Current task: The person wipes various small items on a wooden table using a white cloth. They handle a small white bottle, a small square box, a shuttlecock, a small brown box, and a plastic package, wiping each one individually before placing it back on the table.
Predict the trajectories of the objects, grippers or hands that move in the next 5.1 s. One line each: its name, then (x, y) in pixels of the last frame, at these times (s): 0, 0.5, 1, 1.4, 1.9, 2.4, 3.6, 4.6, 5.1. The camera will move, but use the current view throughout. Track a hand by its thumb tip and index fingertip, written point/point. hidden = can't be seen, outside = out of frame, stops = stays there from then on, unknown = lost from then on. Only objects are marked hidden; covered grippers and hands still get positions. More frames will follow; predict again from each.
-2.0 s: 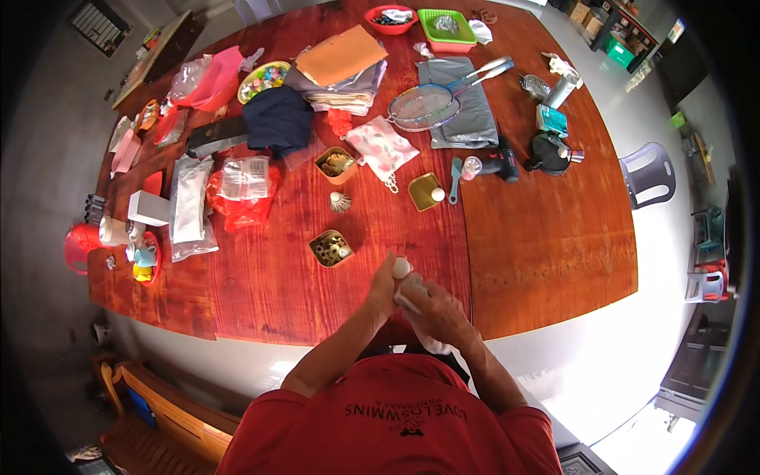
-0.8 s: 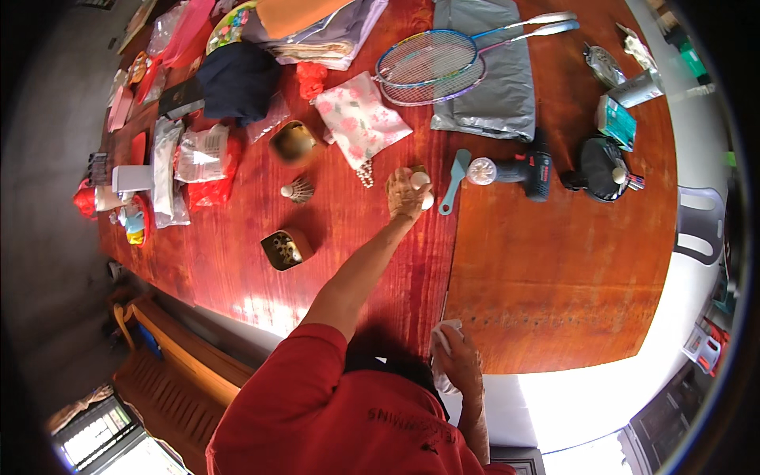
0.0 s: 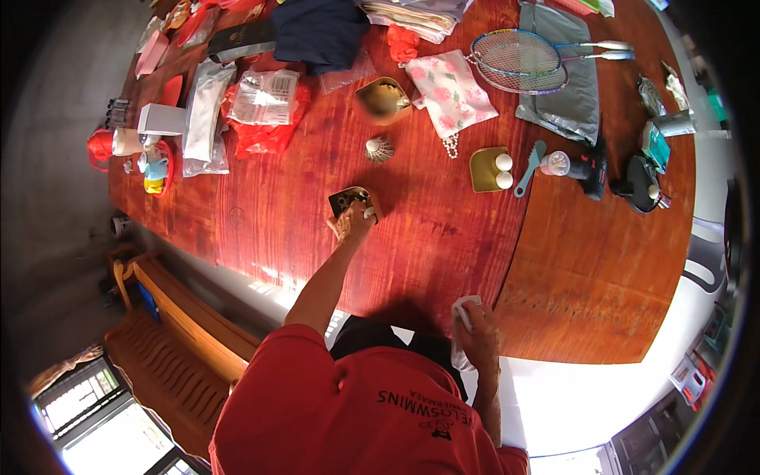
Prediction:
white cloth: (462, 329) (424, 315) (320, 329) (282, 345) (276, 335) (282, 341) (279, 378) (358, 427) (412, 433)
white ping-pong ball: (369, 214) (361, 213) hidden hidden hidden hidden hidden (346, 369) (388, 396)
left hand: (372, 216)/(363, 211) (351, 210)/(362, 204) (305, 296)/(331, 261) (309, 321)/(303, 291) (263, 296)/(293, 276) (260, 291)/(278, 272) (245, 336)/(275, 323) (325, 360)/(361, 356) (378, 395)/(406, 380)
right hand: (457, 317)/(466, 306) (427, 308)/(435, 291) (315, 299)/(319, 274) (283, 340)/(273, 332) (282, 334)/(276, 322) (287, 338)/(276, 323) (282, 370)/(266, 379) (360, 421)/(364, 423) (469, 438)/(450, 413)

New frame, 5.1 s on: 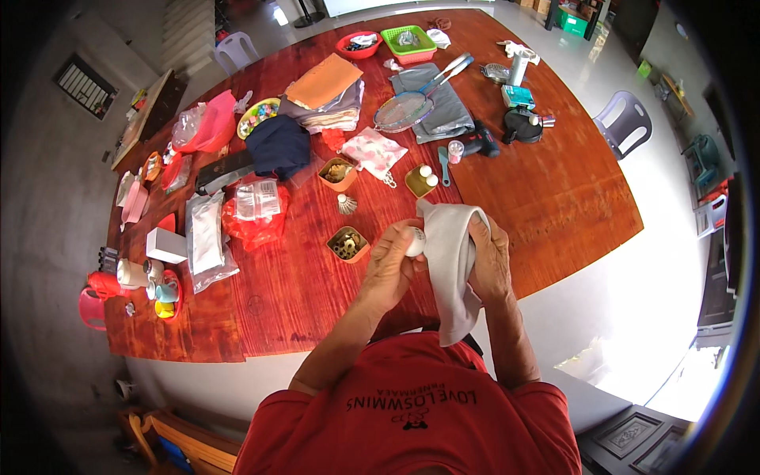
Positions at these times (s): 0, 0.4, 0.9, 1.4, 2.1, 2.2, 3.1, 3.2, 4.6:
white cloth: (451, 264) (427, 240) (390, 255) (362, 266) (399, 267) (413, 263) (382, 250) (373, 262) (360, 312)
white ping-pong ball: (413, 241) hidden hidden hidden (370, 253) (380, 249) hidden hidden (350, 243)
left hand: (403, 229)/(416, 225) (410, 225)/(421, 208) (395, 240)/(394, 214) (337, 225)/(362, 217) (354, 241)/(367, 228) (357, 241)/(375, 225) (354, 230)/(371, 212) (346, 230)/(366, 213) (333, 235)/(350, 225)
right hand: (474, 215)/(453, 218) (434, 235)/(429, 209) (401, 244)/(408, 209) (376, 273)/(366, 257) (393, 256)/(387, 228) (409, 237)/(406, 209) (388, 261)/(376, 232) (386, 281)/(363, 261) (349, 302)/(350, 270)

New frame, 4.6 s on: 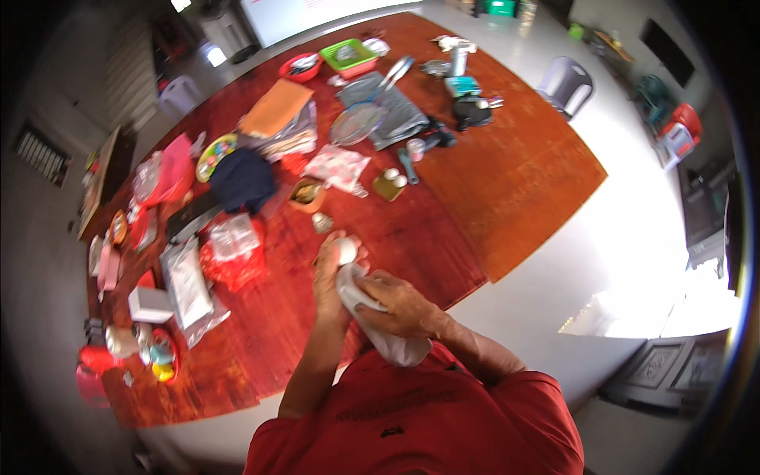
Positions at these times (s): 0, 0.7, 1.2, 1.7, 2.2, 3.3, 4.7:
white cloth: (374, 315) (445, 251) (441, 221) (443, 219) (425, 243) (419, 264) (372, 263)
white ping-pong ball: (344, 251) hidden hidden (419, 194) (380, 193) (391, 259) hidden
left hand: (328, 246)/(340, 234) (429, 245)/(435, 229) (434, 225)/(412, 186) (427, 198)/(401, 167) (372, 190)/(374, 179) (407, 271)/(369, 234) (345, 254)/(352, 231)
right hand: (360, 308)/(353, 276) (439, 270)/(436, 237) (434, 224)/(423, 199) (430, 186)/(418, 178) (416, 237)/(408, 217) (407, 258)/(401, 229) (384, 278)/(366, 256)

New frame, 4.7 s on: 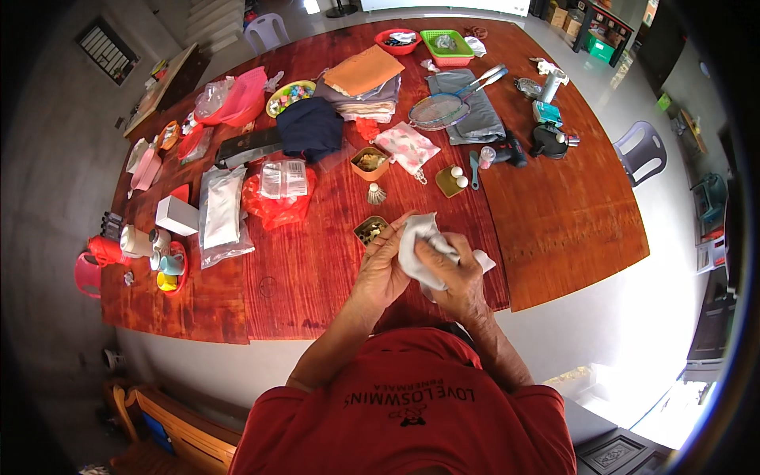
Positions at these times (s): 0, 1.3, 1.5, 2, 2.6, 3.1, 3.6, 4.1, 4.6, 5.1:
white cloth: (423, 249) (431, 254) (413, 236) (409, 229) (433, 247) (428, 286) (435, 259) (423, 267) (462, 272) (481, 252)
white ping-pong ball: hidden (406, 229) (406, 228) (408, 226) (409, 225) (405, 237) (418, 239) (420, 216) (455, 216) (460, 200)
left hand: (400, 231)/(413, 213) (414, 251)/(403, 203) (414, 255)/(395, 202) (388, 217)/(401, 206) (387, 225)/(409, 215) (408, 246)/(406, 220) (428, 258)/(413, 209) (415, 228)/(413, 209) (446, 229)/(447, 217) (457, 211)/(453, 212)
right hand: (427, 268)/(421, 241) (424, 243)/(425, 216) (418, 251)/(409, 225) (412, 243)/(414, 214) (431, 241)/(435, 214) (423, 275)/(430, 251) (429, 250)/(433, 223) (434, 238)/(424, 231) (467, 252)/(459, 246) (480, 239)/(484, 228)

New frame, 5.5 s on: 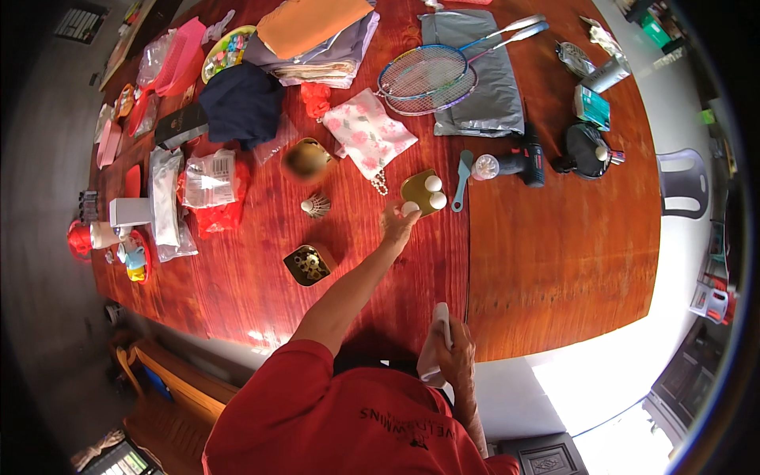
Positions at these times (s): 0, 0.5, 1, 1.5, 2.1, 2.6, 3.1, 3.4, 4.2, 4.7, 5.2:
white cloth: (435, 344) (446, 339) (431, 341) (406, 358) (337, 354) (325, 412) (309, 412) (313, 426) (333, 419) (332, 397) (332, 409)
white ping-pong ball: (410, 210) (415, 183) stops
small brown square box with spotted trinkets: (309, 265) (309, 265) (309, 265) (324, 264) (302, 330) (291, 393) (272, 387) (282, 385) (289, 398) (276, 401) (293, 450)
left hand: (419, 212)/(407, 205) (422, 193)/(401, 183) (346, 262)/(336, 259) (320, 273)/(318, 265) (299, 312)/(309, 295) (282, 347)/(304, 337) (253, 347)/(275, 330) (264, 346)/(289, 329) (267, 356)/(289, 337) (259, 355)/(275, 328) (305, 416)/(318, 368)
right hand: (439, 330)/(447, 316) (452, 328)/(458, 315) (433, 330)/(441, 315) (407, 344)/(413, 331) (337, 362)/(338, 348) (310, 404)/(312, 380) (298, 404)/(297, 385) (309, 428)/(321, 419) (336, 406)/(324, 374) (306, 398)/(352, 362) (328, 420)/(317, 392)

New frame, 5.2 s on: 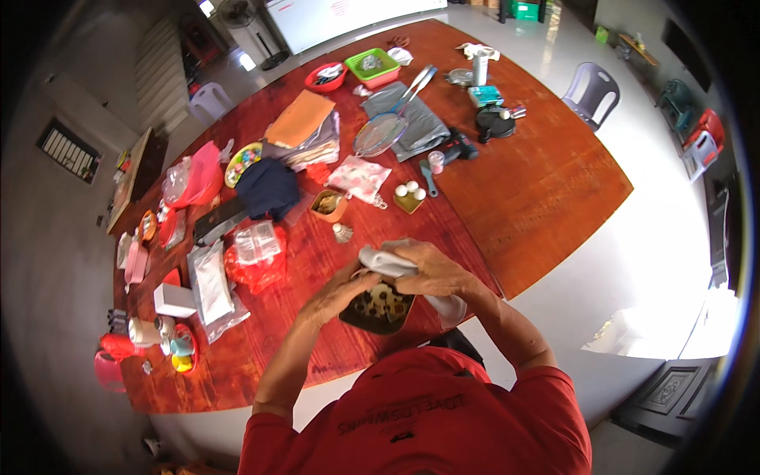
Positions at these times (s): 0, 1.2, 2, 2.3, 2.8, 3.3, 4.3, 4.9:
white cloth: (398, 265) (426, 271) (408, 296) (392, 282) (404, 270) (407, 286) (410, 284) (392, 322)
small brown square box with spotted trinkets: (379, 305) (393, 290) (378, 256) (369, 248) (370, 264) (377, 308) (365, 277) (350, 258)
left hand: (380, 276)/(378, 258) (363, 259)/(388, 259) (343, 238)/(367, 234) (336, 240)/(367, 229) (334, 244)/(347, 242) (354, 257)/(355, 246) (319, 247)/(352, 245) (303, 242)/(330, 229)
right hand: (400, 284)/(381, 250) (390, 241)/(380, 242) (410, 242)/(388, 238) (406, 260)/(404, 238) (387, 256)/(385, 230) (369, 259)/(360, 264) (406, 234)/(382, 230) (386, 279)/(372, 276)

